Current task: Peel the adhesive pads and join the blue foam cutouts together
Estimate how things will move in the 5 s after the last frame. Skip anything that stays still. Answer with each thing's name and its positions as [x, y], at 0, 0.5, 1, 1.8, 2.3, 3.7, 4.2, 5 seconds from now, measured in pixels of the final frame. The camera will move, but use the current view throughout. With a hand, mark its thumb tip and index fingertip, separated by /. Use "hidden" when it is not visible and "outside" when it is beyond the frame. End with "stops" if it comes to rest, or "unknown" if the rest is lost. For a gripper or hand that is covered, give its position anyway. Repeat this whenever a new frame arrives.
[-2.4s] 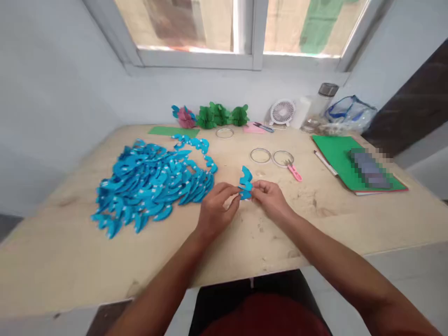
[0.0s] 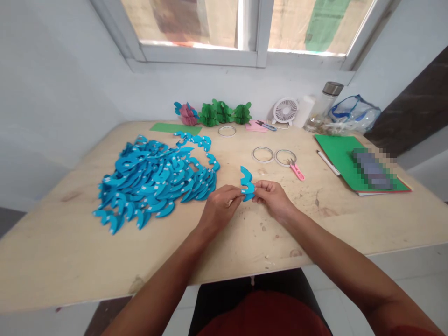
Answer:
left hand: [242, 196]/[248, 197] [241, 196]/[249, 198] [243, 198]/[250, 200] [243, 200]/[248, 201] [242, 198]/[246, 201] [240, 190]/[244, 195] [241, 191]/[244, 192] [244, 196]/[247, 186]

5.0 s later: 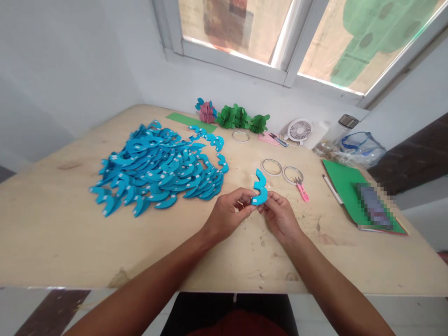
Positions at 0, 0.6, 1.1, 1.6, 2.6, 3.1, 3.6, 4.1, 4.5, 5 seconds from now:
right hand: [262, 198]/[262, 201] [269, 191]/[260, 199] [262, 197]/[259, 202] [261, 198]/[260, 202] [262, 198]/[261, 204] [262, 198]/[262, 203] [262, 198]/[262, 202] [264, 196]/[263, 192] [257, 205]/[263, 188] [258, 205]/[262, 188]

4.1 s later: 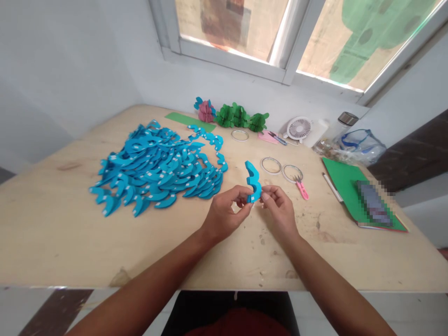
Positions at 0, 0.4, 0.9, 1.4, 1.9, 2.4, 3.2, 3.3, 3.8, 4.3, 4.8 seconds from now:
blue foam cutout stack: [253, 182] [255, 183] [255, 184] [258, 184] [260, 183] [254, 187] [251, 187] [251, 187] [255, 188] [251, 192] [251, 194]
left hand: [250, 203]/[254, 197] [250, 205]/[256, 199] [252, 205]/[257, 201] [252, 206]/[258, 202] [251, 208]/[259, 194] [253, 205]/[253, 201] [251, 202]/[249, 202] [251, 201]/[250, 201] [252, 201]/[249, 202] [251, 198]/[248, 188] [249, 199]/[247, 189]
right hand: [263, 195]/[263, 191] [256, 203]/[262, 187] [257, 204]/[261, 187] [254, 204]/[256, 191] [254, 203]/[256, 193] [251, 204]/[255, 192] [251, 207]/[255, 194] [254, 205]/[255, 194] [262, 197]/[261, 201] [258, 201]/[258, 202] [256, 203]/[255, 202]

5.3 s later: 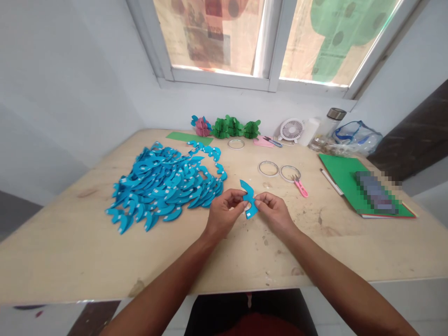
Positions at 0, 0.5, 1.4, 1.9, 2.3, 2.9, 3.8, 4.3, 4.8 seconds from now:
blue foam cutout stack: [249, 199] [251, 201] [250, 201] [252, 204] stops
left hand: [248, 204]/[246, 196] [252, 208]/[249, 201] [252, 206]/[247, 198] [253, 210]/[249, 202] [256, 214]/[253, 205] [254, 208]/[251, 204] [250, 205]/[249, 208] [217, 194]/[217, 193] [205, 193]/[207, 194]

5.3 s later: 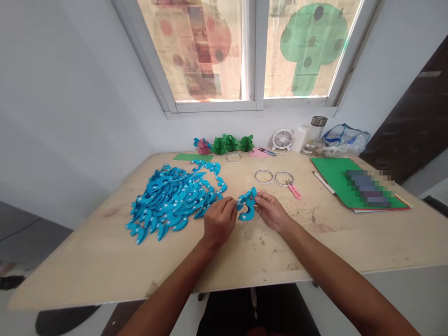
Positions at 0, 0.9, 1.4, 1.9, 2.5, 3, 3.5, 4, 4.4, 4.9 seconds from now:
blue foam cutout with adhesive pads: [241, 203] [242, 209] [237, 212] [233, 199] [245, 207] stops
left hand: [234, 207]/[238, 204] [234, 217]/[243, 213] [237, 205]/[240, 208] [232, 199]/[232, 201] [245, 209]/[242, 213] stops
right hand: [255, 199]/[253, 198] [252, 199]/[252, 201] [251, 201]/[250, 201] [251, 199]/[250, 201] [249, 202]/[248, 203] stops

